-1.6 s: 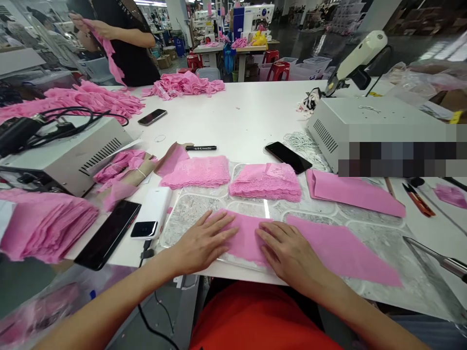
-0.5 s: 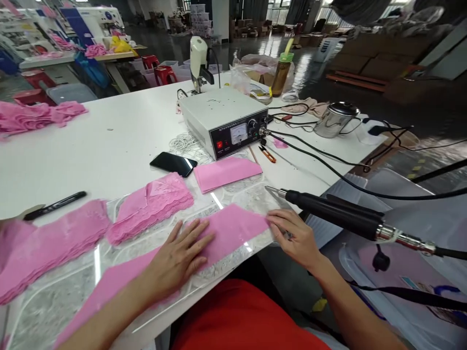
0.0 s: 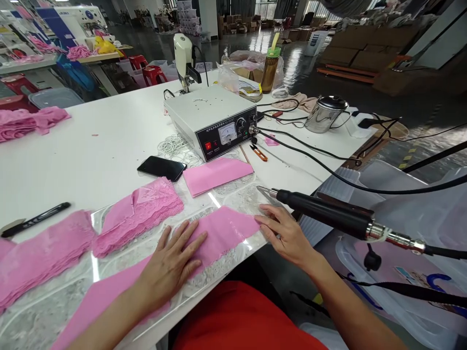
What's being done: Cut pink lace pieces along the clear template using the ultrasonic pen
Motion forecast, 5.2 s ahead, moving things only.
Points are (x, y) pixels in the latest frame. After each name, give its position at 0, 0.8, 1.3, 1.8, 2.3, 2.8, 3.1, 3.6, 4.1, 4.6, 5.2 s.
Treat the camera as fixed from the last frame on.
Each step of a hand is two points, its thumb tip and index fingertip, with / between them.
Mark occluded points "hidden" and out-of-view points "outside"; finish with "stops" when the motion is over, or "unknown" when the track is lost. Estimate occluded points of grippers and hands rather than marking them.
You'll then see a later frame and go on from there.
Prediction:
black ultrasonic pen with metal tip: (337, 215) (337, 215) (337, 215) (337, 215) (337, 215) (339, 214) (368, 207) (375, 214) (371, 213) (396, 223) (307, 247)
left hand: (199, 258)/(207, 234) (199, 262)/(213, 240) (226, 245)/(240, 228) (233, 244)/(244, 222) stops
right hand: (263, 226)/(253, 219) (258, 229)/(248, 217) (271, 232)/(261, 224) (270, 231)/(260, 222) (272, 230)/(267, 224) (293, 197)/(308, 184) (329, 193)/(331, 185) (327, 210)/(322, 200) (318, 207)/(315, 203) (340, 221)/(336, 209) (287, 251)/(285, 235)

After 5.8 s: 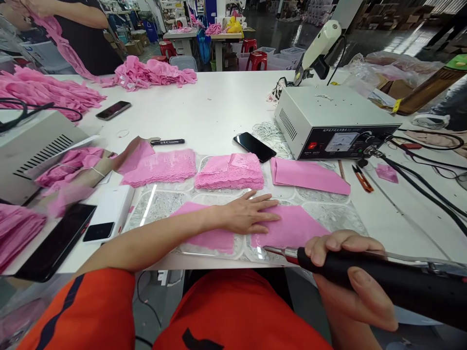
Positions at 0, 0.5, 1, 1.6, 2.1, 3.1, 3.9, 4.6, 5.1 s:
black ultrasonic pen with metal tip: (405, 284) (391, 276) (381, 274) (359, 278) (336, 267) (329, 265) (322, 264) (289, 232) (281, 229)
right hand: (354, 270)/(347, 250) (332, 258)/(329, 245) (323, 259)/(321, 245) (316, 265)/(314, 250) (294, 259)/(289, 243) (293, 259)/(289, 243) (285, 259)/(283, 244) (268, 227)/(269, 212) unknown

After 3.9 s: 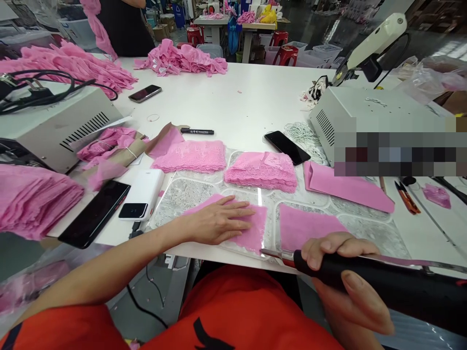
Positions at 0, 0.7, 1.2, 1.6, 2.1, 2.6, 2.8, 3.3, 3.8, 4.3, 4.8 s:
black ultrasonic pen with metal tip: (401, 286) (356, 243) (347, 239) (341, 236) (332, 232) (390, 246) (393, 247) (380, 236) (374, 234) (376, 237) (266, 224)
left hand: (240, 235)/(250, 232) (182, 214)/(196, 212) (182, 215)/(194, 214) (193, 216)/(193, 216) (208, 212)/(219, 210) (207, 211)/(221, 207) (209, 213)/(224, 207) (213, 217)/(227, 206) (213, 216)/(228, 205) (210, 208)/(225, 201) (197, 211)/(207, 201)
right hand: (348, 271)/(345, 254) (322, 233)/(327, 218) unknown

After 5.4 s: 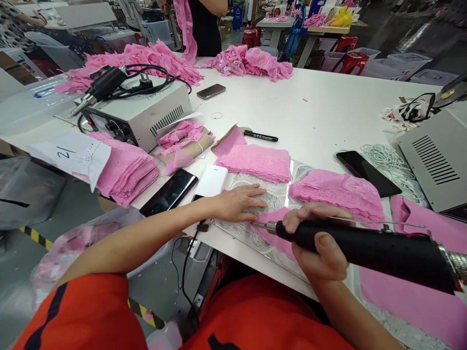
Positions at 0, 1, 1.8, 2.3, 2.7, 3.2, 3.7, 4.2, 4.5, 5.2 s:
black ultrasonic pen with metal tip: (379, 250) (365, 247) (376, 241) (371, 239) (466, 246) (451, 232) (443, 229) (442, 234) (426, 230) (399, 230)
left hand: (256, 221)/(266, 208) (255, 222)/(266, 209) (238, 234)/(253, 231) (239, 234)/(253, 232) (242, 232)/(257, 229) (255, 241)/(271, 234) (245, 241)/(263, 232) (243, 243)/(258, 233) (242, 244)/(258, 233) (240, 248)/(254, 235)
right hand: (321, 234)/(319, 214) (302, 228)/(307, 222) (314, 219)/(319, 209) (306, 217)/(311, 214) (367, 211)/(377, 205) (367, 204)/(374, 199) (360, 203)/(368, 202) (357, 206)/(366, 203) (347, 206)/(354, 205) (329, 209)/(336, 207)

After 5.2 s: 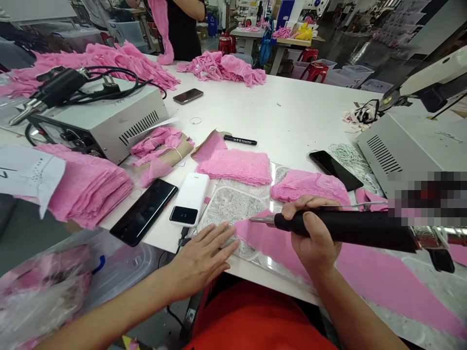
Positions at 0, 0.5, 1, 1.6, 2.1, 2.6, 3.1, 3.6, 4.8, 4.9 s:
black ultrasonic pen with metal tip: (363, 228) (359, 230) (341, 228) (424, 238) (445, 246) (429, 239) outside outside outside outside
left hand: (226, 260)/(239, 244) (225, 260)/(239, 245) (225, 261)/(239, 245) (225, 254)/(242, 241) (230, 251)/(247, 236) (230, 251)/(245, 236) (229, 251)/(247, 235) (229, 251)/(247, 235) stops
right hand: (305, 212)/(311, 210) (298, 214)/(305, 210) (283, 215)/(290, 213) (345, 213)/(350, 208) (365, 219)/(371, 216) (355, 214)/(360, 213) (389, 225)/(395, 223) (391, 230)/(396, 229) (448, 250)/(452, 251) (463, 262)/(466, 260)

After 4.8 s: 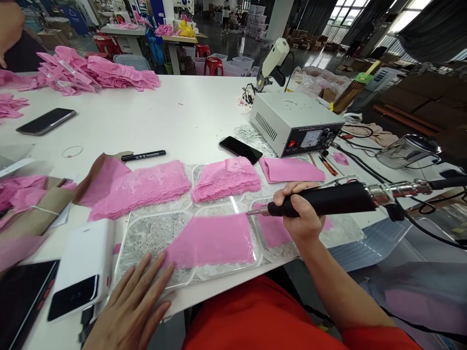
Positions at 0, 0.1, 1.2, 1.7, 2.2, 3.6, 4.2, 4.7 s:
black ultrasonic pen with metal tip: (341, 198) (353, 205) (364, 226) (368, 224) (390, 185) (424, 188) (423, 187) (421, 185)
left hand: (167, 300)/(177, 266) (168, 300)/(178, 267) (170, 302)/(179, 268) (169, 300)/(180, 267) (255, 255)/(261, 245) (272, 233)/(276, 215) stops
right hand: (295, 197)/(298, 195) (302, 201)/(304, 198) (315, 225)/(312, 218) (318, 224)/(316, 217) (335, 187)/(338, 181) (369, 183)/(372, 179) (367, 182)/(371, 178) (366, 179)/(369, 179)

